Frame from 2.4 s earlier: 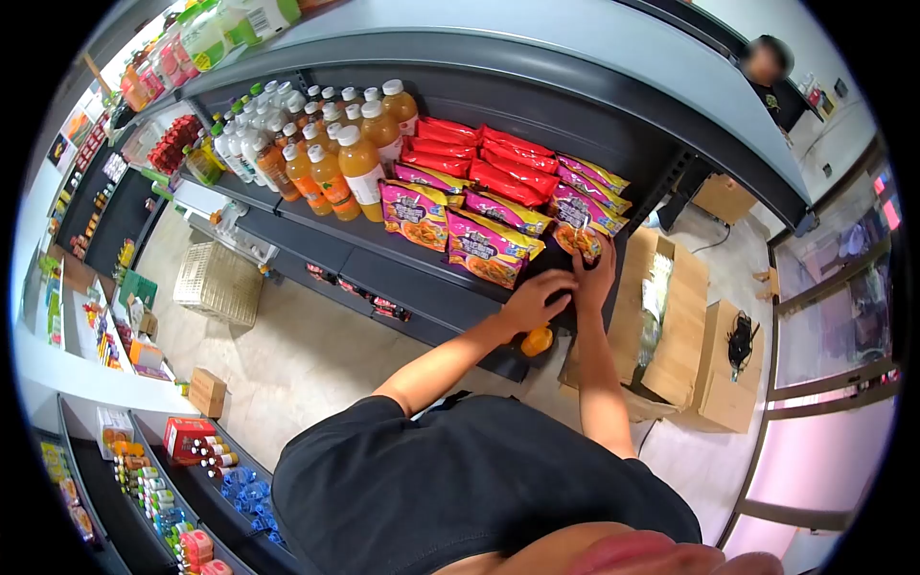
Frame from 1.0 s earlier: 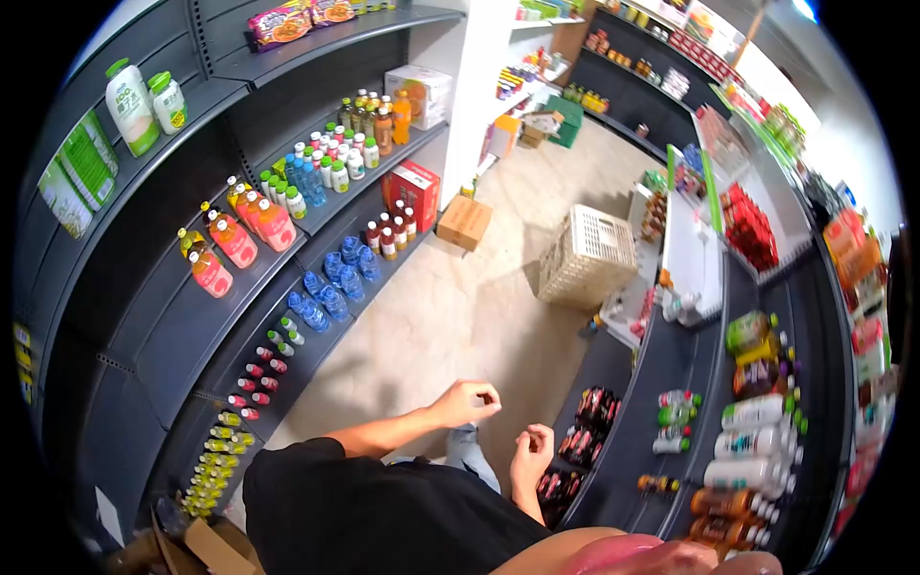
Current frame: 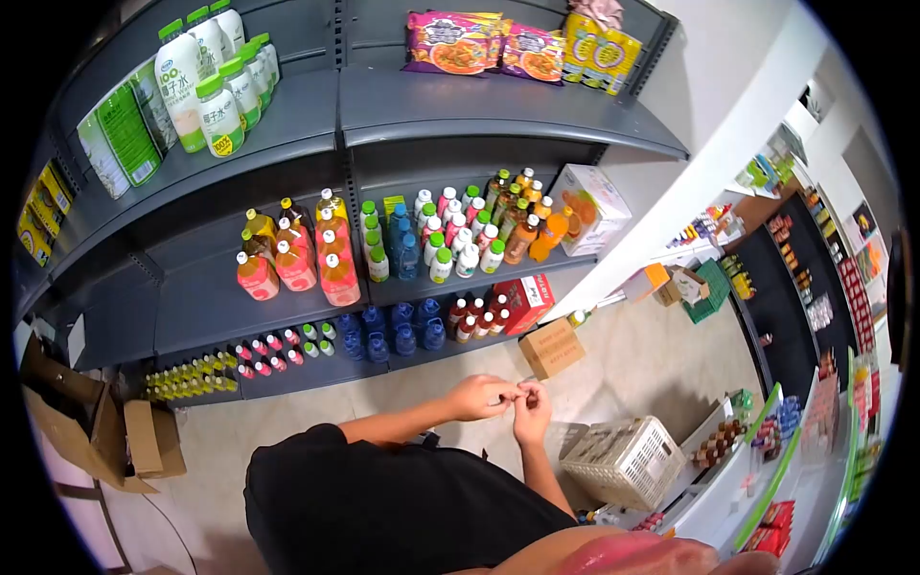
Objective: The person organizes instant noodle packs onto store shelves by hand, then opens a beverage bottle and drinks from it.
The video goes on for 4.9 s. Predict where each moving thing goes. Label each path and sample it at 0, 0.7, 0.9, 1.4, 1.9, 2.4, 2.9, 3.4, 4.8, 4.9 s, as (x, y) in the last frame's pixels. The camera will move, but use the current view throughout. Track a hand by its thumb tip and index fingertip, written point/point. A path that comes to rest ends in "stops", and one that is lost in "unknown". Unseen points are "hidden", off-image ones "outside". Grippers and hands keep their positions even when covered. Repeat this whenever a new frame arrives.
purple and yellow instant noodle pack: (450, 43) (450, 43) (455, 40) (447, 46) (438, 59) (359, 120) (340, 521) (325, 574) hidden hidden
left hand: (506, 405)/(523, 390) (448, 55)/(445, 47) (454, 45)/(427, 37) (446, 51)/(412, 44) (445, 64)/(424, 49) (379, 157)/(331, 141) (356, 527)/(344, 537) outside unknown
right hand: (521, 390)/(522, 385) (513, 104)/(518, 86) (479, 87)/(484, 59) (485, 69)/(495, 44) (485, 66)/(489, 47) (413, 125)/(425, 99) (347, 510)/(322, 502) (334, 567)/(310, 563) unknown

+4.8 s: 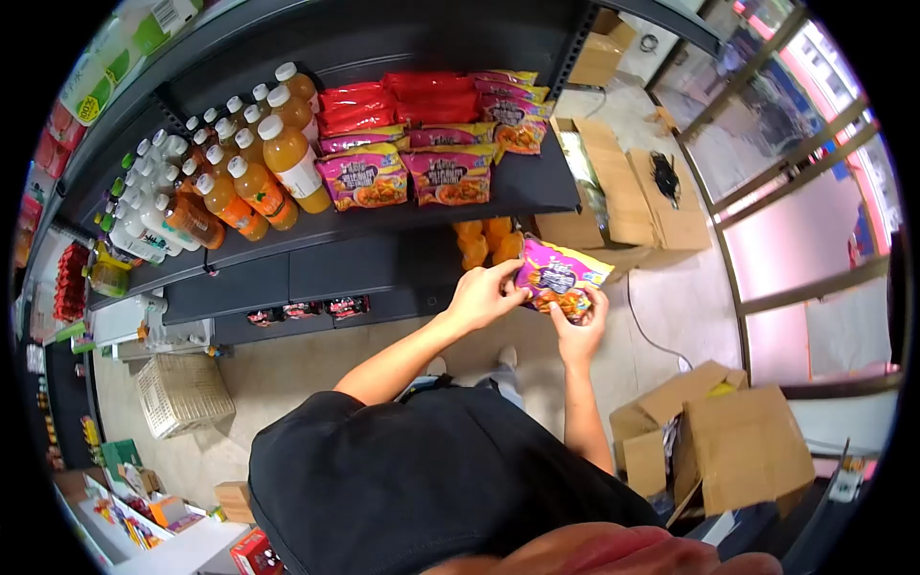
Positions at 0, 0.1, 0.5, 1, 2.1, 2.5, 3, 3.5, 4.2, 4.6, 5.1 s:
purple and yellow instant noodle pack: (561, 279) (576, 246) (553, 143) (527, 136) hidden hidden hidden hidden hidden hidden hidden
left hand: (525, 293)/(520, 266) (543, 264)/(532, 233) (547, 165)/(512, 138) (540, 174)/(516, 149) (386, 465)/(390, 464) (421, 488)/(427, 484) (415, 489)/(418, 485) (259, 510)/(258, 508) (289, 535)/(292, 530) (299, 561)/(302, 559) (318, 544)/(316, 539)
right hand: (553, 304)/(582, 286) (568, 270)/(597, 254) (555, 164)/(574, 146) (531, 154)/(542, 138) (361, 385)/(363, 383) (380, 384)/(383, 385) (279, 423)/(281, 422) (267, 382)/(271, 381) (199, 448)/(200, 445) outside unknown

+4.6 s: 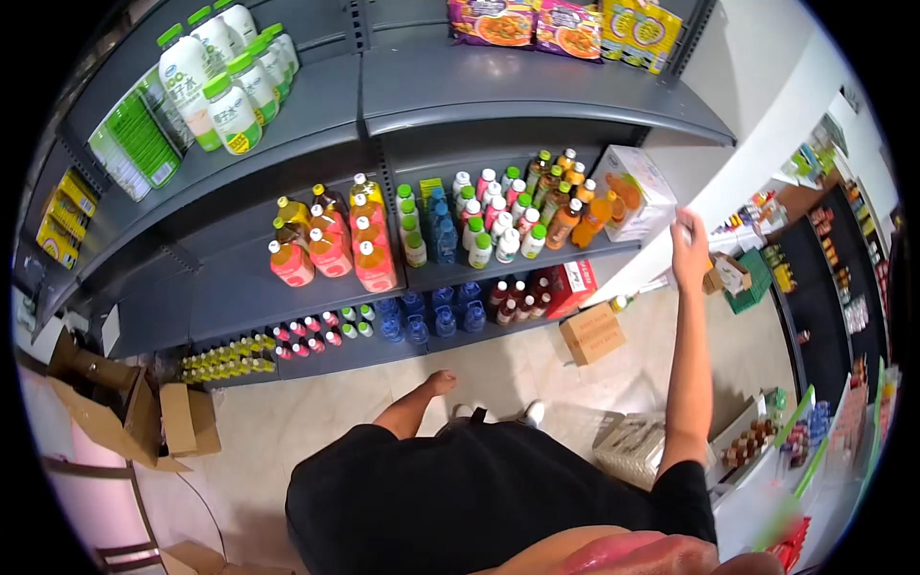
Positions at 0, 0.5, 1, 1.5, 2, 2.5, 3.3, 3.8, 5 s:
purple and yellow instant noodle pack: (568, 30) (568, 30) (568, 30) (575, 33) (563, 32) (560, 33) (624, 55) (428, 354) outside
left hand: (457, 383)/(458, 381) (422, 431)/(426, 435) (442, 347)/(440, 352) (591, 62)/(573, 43) (586, 52)/(546, 22) (574, 44)/(541, 22) (647, 93)/(634, 46) (494, 391)/(433, 414) outside
right hand: (674, 227)/(679, 214) (583, 66)/(586, 59) (623, 83)/(620, 71) (617, 85)/(610, 60) (621, 91)/(609, 69) (620, 91)/(609, 71) (639, 83)/(645, 65) (463, 347)/(446, 318) (270, 570)/(253, 561)

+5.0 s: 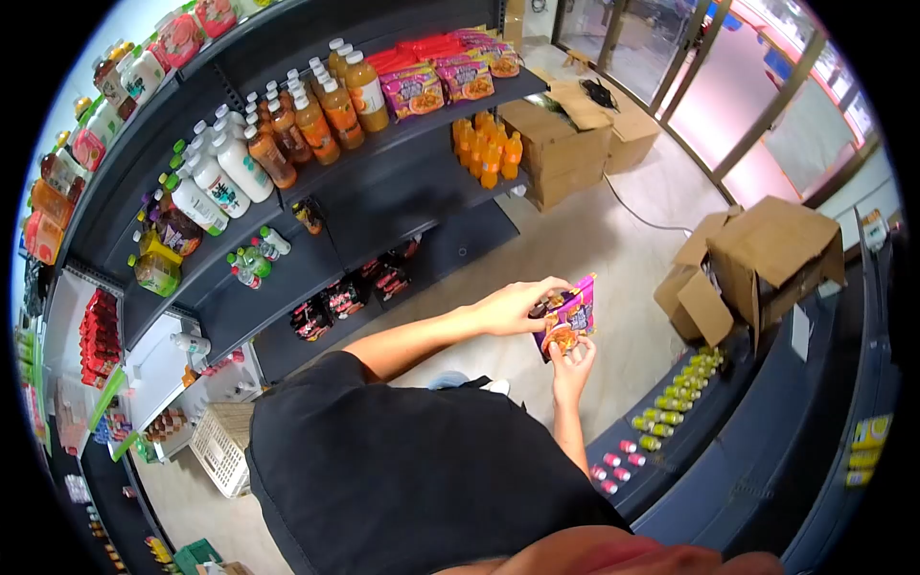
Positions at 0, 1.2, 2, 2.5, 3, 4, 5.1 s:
purple and yellow instant noodle pack: (566, 316) (529, 53) (507, 54) stops
left hand: (548, 324)/(567, 286) (537, 75)/(522, 52) (527, 69)/(514, 60) (534, 118)/(522, 117) (574, 389)/(574, 392) (527, 441)/(526, 442) unknown
right hand: (553, 345)/(577, 336) (528, 77)/(535, 62) (515, 71)/(516, 59) (524, 77)/(525, 77) (499, 120)/(498, 112) (351, 405)/(353, 405) unknown

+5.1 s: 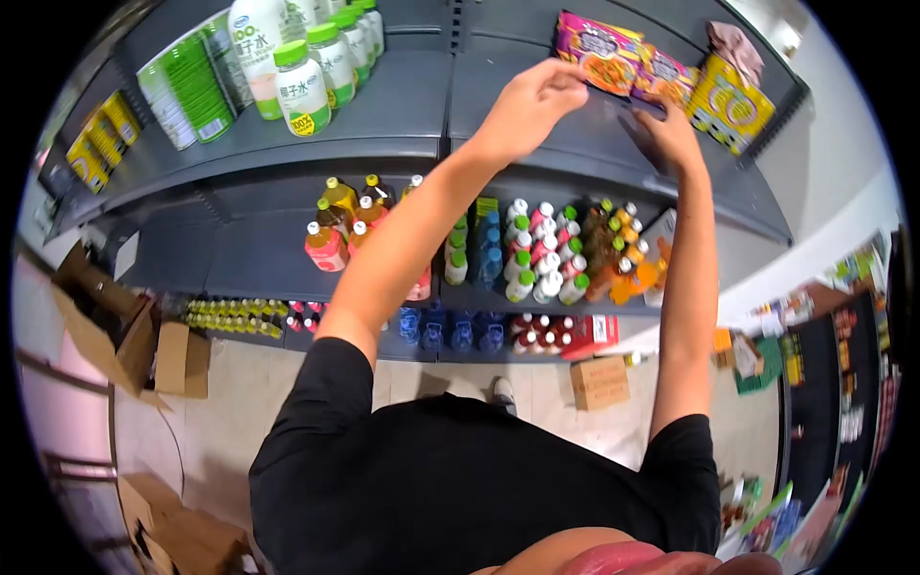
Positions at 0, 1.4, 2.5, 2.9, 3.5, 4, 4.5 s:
purple and yellow instant noodle pack: (598, 55) (582, 101) (244, 556) (191, 553) outside hidden hidden
left hand: (583, 96)/(589, 84) (548, 131)/(528, 124) (254, 566)/(257, 564) (202, 556)/(201, 563) outside unknown
right hand: (641, 110)/(649, 97) (591, 107)/(594, 103) (265, 544)/(253, 537) (216, 538)/(207, 530) outside outside outside

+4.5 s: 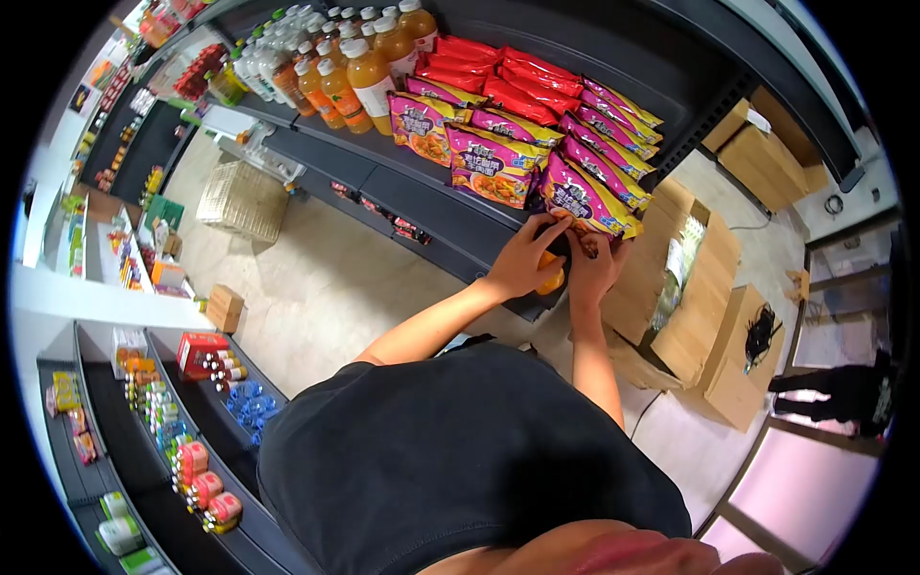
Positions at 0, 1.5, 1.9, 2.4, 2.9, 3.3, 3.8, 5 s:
purple and yellow instant noodle pack: (585, 206) (523, 239) hidden hidden hidden hidden hidden hidden
left hand: (560, 260)/(568, 219) (342, 327)/(344, 320) (265, 400)/(262, 394) (241, 360)/(241, 356) (171, 331)/(171, 328) (156, 336)/(156, 334) (132, 365)/(132, 364) (78, 395)/(73, 402)
right hand: (572, 235)/(587, 241) (386, 274)/(392, 271) (262, 319)/(264, 320) (229, 319)/(231, 319) (181, 267)/(184, 270) (167, 309)/(169, 306) (91, 354)/(89, 354) (78, 410)/(75, 420)

